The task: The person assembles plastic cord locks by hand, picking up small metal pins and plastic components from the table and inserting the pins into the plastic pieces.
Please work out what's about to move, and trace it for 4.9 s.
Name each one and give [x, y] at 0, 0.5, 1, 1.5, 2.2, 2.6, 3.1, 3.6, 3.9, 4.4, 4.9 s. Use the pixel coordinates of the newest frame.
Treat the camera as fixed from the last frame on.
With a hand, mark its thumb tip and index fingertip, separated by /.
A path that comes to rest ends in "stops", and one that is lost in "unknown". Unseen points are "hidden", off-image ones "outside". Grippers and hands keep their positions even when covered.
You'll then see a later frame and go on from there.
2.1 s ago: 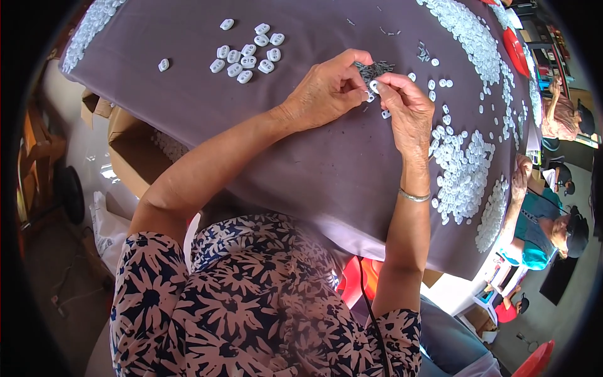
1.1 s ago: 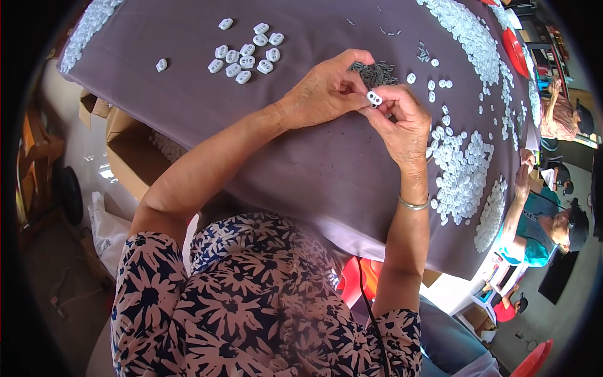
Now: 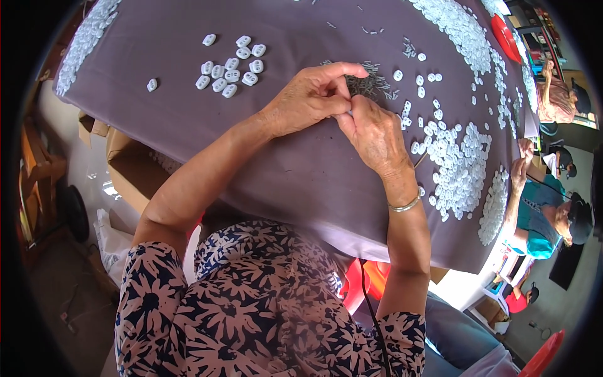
white oval cord lock shell: hidden hidden hidden [261, 82] [243, 88] stops
small white cord lock insert: hidden hidden hidden hidden hidden [362, 100] [352, 99] [356, 106] [350, 106] [352, 97] [348, 90]
left hand: [346, 105]/[367, 76] [334, 109]/[363, 75] [331, 109]/[356, 76] [260, 75]/[265, 70] [343, 114]/[351, 102] [349, 105]/[356, 74] [345, 101]/[355, 74] [348, 102]/[369, 75] [343, 98]/[363, 72] [346, 98]/[354, 73] [344, 90]/[352, 58]
right hand: [335, 111]/[356, 114] [328, 115]/[348, 120] [317, 123]/[341, 117] [343, 101]/[355, 99] [420, 119]/[423, 116] [367, 99]/[364, 96] [356, 101]/[354, 95] [365, 99]/[353, 109] [358, 102]/[353, 104] [365, 98]/[361, 95] [355, 110]/[364, 110]

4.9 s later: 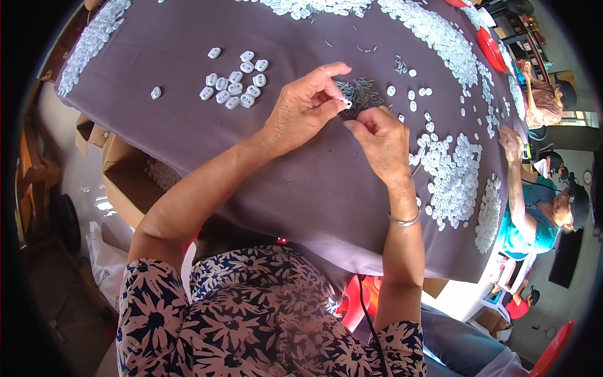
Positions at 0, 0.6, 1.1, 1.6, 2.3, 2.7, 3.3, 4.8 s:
small white cord lock insert: [347, 104] [353, 118] [353, 122] stops
left hand: [342, 104]/[350, 73] [344, 118]/[352, 82] [345, 121]/[352, 85] [344, 123]/[352, 86] [342, 121]/[346, 85] [344, 121]/[348, 84] [344, 122]/[354, 84] [342, 123]/[347, 86]
right hand: [352, 125]/[361, 124] [361, 111]/[358, 110] [358, 114]/[355, 114] [358, 114]/[357, 116] [351, 115]/[351, 117] [376, 105]/[362, 108] [357, 114]/[353, 118] [357, 116]/[354, 121]

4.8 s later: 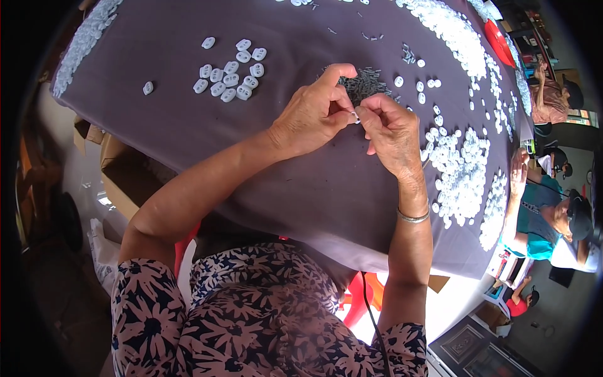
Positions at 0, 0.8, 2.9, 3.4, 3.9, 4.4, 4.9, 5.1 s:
small white cord lock insert: [356, 118] [357, 116] [358, 123] [354, 116] [358, 114] [358, 108] stops
left hand: [347, 116]/[352, 77] [350, 117]/[357, 77] [349, 121]/[364, 78] [346, 115]/[352, 76] [350, 113]/[354, 73] [351, 110]/[355, 70] [353, 105]/[360, 99] [352, 107]/[358, 102]
right hand: [363, 109]/[359, 114] [367, 109]/[360, 112] [366, 119]/[366, 114] [360, 108]/[364, 110] [364, 102]/[367, 105] [365, 113]/[363, 114] [364, 108]/[362, 109] [361, 109]/[364, 101]

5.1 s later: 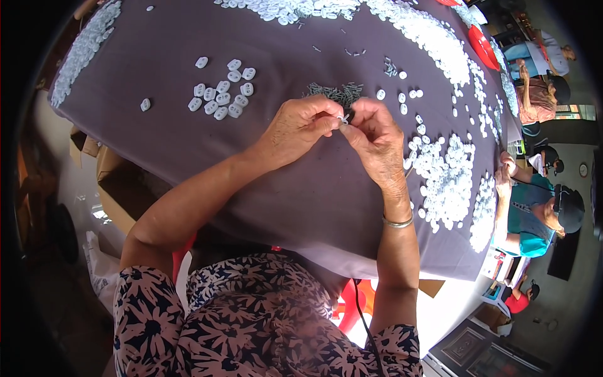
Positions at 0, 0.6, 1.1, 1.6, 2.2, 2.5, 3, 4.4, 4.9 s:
white oval cord lock shell: [403, 108] [403, 108] [403, 108] [405, 108] [408, 108] [409, 108] [420, 119] [354, 112] [350, 124]
left hand: [339, 121]/[344, 116] [337, 124]/[339, 122] [328, 116]/[333, 116] [331, 115]/[334, 116] [340, 120]/[341, 120] [340, 120]/[341, 119] [341, 121]/[341, 122] [344, 124]/[343, 122] [345, 124]/[343, 121]
right hand: [347, 123]/[350, 114] [343, 121]/[347, 119] [338, 113]/[345, 112] [407, 106]/[405, 105] [403, 109]/[409, 107] [410, 112]/[411, 107] [424, 124]/[424, 117] [361, 113]/[361, 106] [353, 120]/[354, 115]

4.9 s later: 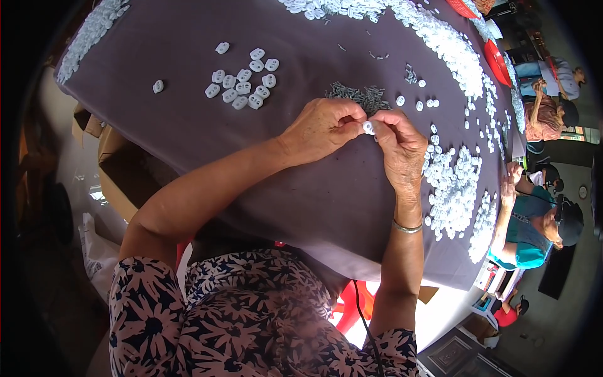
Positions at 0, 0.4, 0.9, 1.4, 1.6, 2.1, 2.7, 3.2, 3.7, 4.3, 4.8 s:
small white cord lock insert: [365, 127] [367, 124] [363, 116] [354, 116] [354, 109] [354, 110] [357, 115] [361, 118] [364, 121] [361, 120] [359, 120]
white oval cord lock shell: [369, 127] [323, 179] stops
small metal pin: hidden hidden hidden hidden hidden hidden hidden [374, 118] [369, 116] [364, 116] [361, 116]
left hand: [362, 127]/[360, 123] [362, 124]/[360, 122] [359, 118]/[361, 114] [352, 114]/[356, 94] [351, 109]/[356, 92] [349, 107]/[356, 91] [352, 112]/[359, 95] [353, 116]/[362, 96] [356, 119]/[363, 95] [354, 117]/[360, 98] [350, 116]/[355, 103]
right hand: [370, 123]/[372, 118] [400, 114]/[398, 108] [364, 123]/[365, 122] [404, 118]/[403, 116] [453, 125]/[452, 122] [380, 129]/[381, 127] [375, 127]/[378, 126] [377, 120]/[374, 118] [375, 113]/[373, 111] [370, 112]/[366, 112] [365, 111]/[363, 113]

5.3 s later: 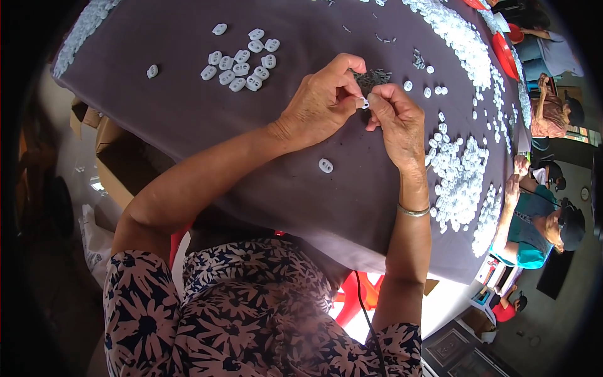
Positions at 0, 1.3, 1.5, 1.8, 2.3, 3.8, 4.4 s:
left hand: [355, 100]/[359, 90] [354, 99]/[360, 74] [352, 100]/[359, 75] [352, 99]/[357, 75] [359, 100]/[356, 97] [361, 98]/[362, 75] [364, 94]/[366, 71]
right hand: [371, 95]/[367, 97] [373, 96]/[368, 97] [370, 95]/[366, 96] [367, 94]/[367, 97] [380, 89]/[369, 95] [377, 89]/[369, 101] [397, 90]/[384, 100]

